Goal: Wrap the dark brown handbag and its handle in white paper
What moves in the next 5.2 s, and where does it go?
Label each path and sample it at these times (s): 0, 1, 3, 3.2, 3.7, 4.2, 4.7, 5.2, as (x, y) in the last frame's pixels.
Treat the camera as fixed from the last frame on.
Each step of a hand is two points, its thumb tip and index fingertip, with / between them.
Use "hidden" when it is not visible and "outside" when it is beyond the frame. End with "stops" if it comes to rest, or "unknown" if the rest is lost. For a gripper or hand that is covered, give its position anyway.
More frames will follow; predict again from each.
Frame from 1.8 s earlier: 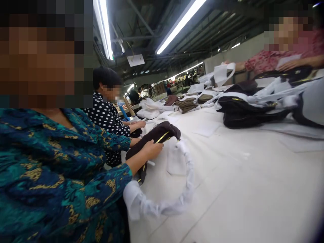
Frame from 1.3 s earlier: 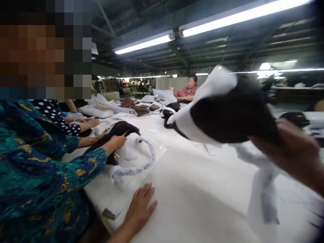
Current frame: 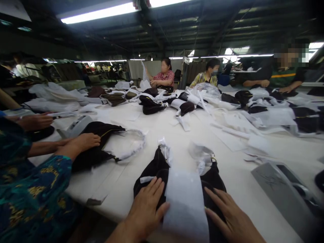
dark brown handbag with white-wrapped strap: (182, 202) (181, 199) (173, 166) (172, 165) (170, 162) (169, 161) (167, 158) (165, 157)
small piece of white wrapping paper: hidden hidden hidden hidden (210, 193) (210, 193) (188, 180) (183, 187)
right hand: (208, 207)/(206, 187) (216, 144)/(217, 143) outside (232, 218)/(226, 207) (223, 205)/(217, 202) (225, 194)/(218, 191) (195, 184)/(191, 178) (185, 195)/(183, 180)

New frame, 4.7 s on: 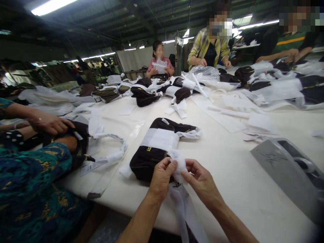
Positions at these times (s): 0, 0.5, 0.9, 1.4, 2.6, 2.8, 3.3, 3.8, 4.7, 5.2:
small piece of white wrapping paper: (179, 167) (173, 174) (166, 179) (162, 184) (154, 182) (153, 183) (155, 178) (156, 180) (156, 178) (170, 183)
left hand: (177, 162)/(178, 164) (169, 180)/(170, 165) (162, 186)/(163, 188) (159, 190)/(160, 190) (159, 194)/(156, 192) (153, 186)/(154, 189) (152, 182)/(151, 189) (152, 190)/(152, 188) (152, 180)/(155, 180) (146, 177)/(147, 177)
right hand: (186, 171)/(183, 165) (175, 182)/(175, 167) (169, 186)/(168, 169) (165, 188)/(167, 171) (153, 190)/(151, 173) (156, 185)/(158, 166) (158, 185)/(162, 167) (159, 183)/(158, 174) (157, 188)/(152, 185) (178, 185)/(175, 180)

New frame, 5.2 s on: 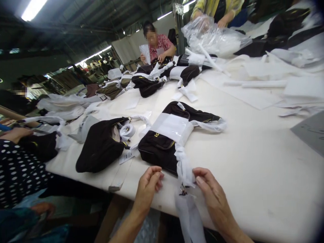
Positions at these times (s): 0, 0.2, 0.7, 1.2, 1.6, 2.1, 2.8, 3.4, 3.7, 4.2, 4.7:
small piece of white wrapping paper: (187, 175) (185, 175) (217, 168) (233, 166) (231, 166) (255, 164) outside stops
left hand: (159, 170)/(161, 170) (168, 155)/(180, 166) (192, 158)/(187, 142) (207, 161)/(200, 154) (211, 162)/(208, 171) (210, 166)/(209, 169) (208, 164)/(214, 164) (204, 162)/(214, 153) (219, 155)/(223, 157) (202, 151)/(204, 143) (205, 153)/(199, 142)
right hand: (197, 178)/(193, 172) (190, 175)/(187, 173) (218, 160)/(220, 167) (228, 146)/(219, 140) (225, 155)/(224, 160) (230, 156)/(229, 162) (199, 138)/(202, 140) (220, 175)/(216, 168) (235, 166)/(226, 157) (218, 157)/(214, 148) (211, 158)/(208, 151)

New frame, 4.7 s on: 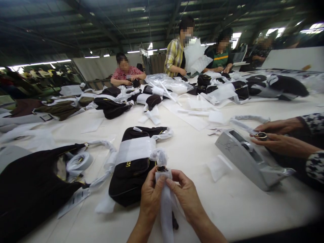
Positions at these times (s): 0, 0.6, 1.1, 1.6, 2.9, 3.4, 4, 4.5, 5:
dark brown handbag with white-wrapped strap: (133, 163) (133, 162) (133, 163) (133, 162) (133, 161) (130, 161) (127, 163) stops
small piece of white wrapping paper: (219, 168) (219, 168) (219, 168) (219, 168) (219, 168) (219, 168) (165, 175) (159, 180) (161, 178)
left hand: (163, 176)/(159, 166) (169, 187)/(168, 180) (163, 179)/(160, 170) (164, 184)/(165, 170) (167, 181)/(168, 175) (163, 177)/(161, 170) (161, 178)/(163, 171) (160, 182)/(150, 163) (160, 180)/(156, 171)
right hand: (167, 180)/(166, 173) (175, 185)/(173, 178) (169, 182)/(165, 170) (170, 185)/(169, 175) (167, 166)/(169, 171) (204, 169)/(212, 164) (170, 165)/(169, 162) (172, 165)/(162, 166) (171, 170)/(167, 167)

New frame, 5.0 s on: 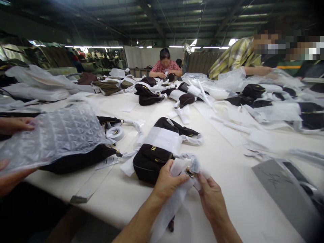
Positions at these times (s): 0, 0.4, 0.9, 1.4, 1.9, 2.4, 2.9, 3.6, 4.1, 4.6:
small piece of white wrapping paper: (197, 177) (208, 182) (204, 182) (203, 176) (190, 167) (187, 171) (188, 170) (191, 169) (183, 166) (176, 168)
left hand: (191, 177)/(184, 167) (196, 180)/(193, 173) (194, 173)/(192, 169) (192, 173)/(189, 168) (195, 180)/(193, 175) (192, 182)/(193, 178) (192, 181)/(192, 178) (192, 183)/(190, 179) (186, 177)/(182, 167) (184, 177)/(183, 169)
right hand: (201, 173)/(195, 168) (204, 189)/(216, 174) (190, 180)/(198, 174) (206, 189)/(197, 181) (204, 193)/(199, 195) (200, 184)/(196, 186) (200, 186)/(196, 188) (188, 180)/(188, 167) (186, 172)/(188, 168) (190, 168)/(187, 167)

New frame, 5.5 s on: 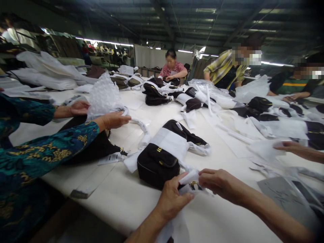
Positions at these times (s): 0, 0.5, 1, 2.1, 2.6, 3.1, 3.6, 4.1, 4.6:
small piece of white wrapping paper: (189, 178) (189, 179) (191, 179) (194, 184) (191, 181) (192, 179) (194, 181) (189, 177) (188, 181)
left hand: (194, 196)/(193, 174) (192, 201)/(192, 177) (194, 195)/(191, 177) (195, 193)/(194, 181) (195, 194)/(193, 180) (195, 190)/(193, 178) (194, 193)/(193, 181) (195, 192)/(191, 187) (195, 192)/(193, 189)
right hand: (205, 184)/(205, 191) (193, 185)/(198, 192) (206, 179)/(205, 186) (213, 198)/(208, 194) (201, 181)/(194, 180) (202, 184)/(208, 179) (214, 186)/(208, 180) (193, 185)/(190, 188) (197, 191)/(191, 190)

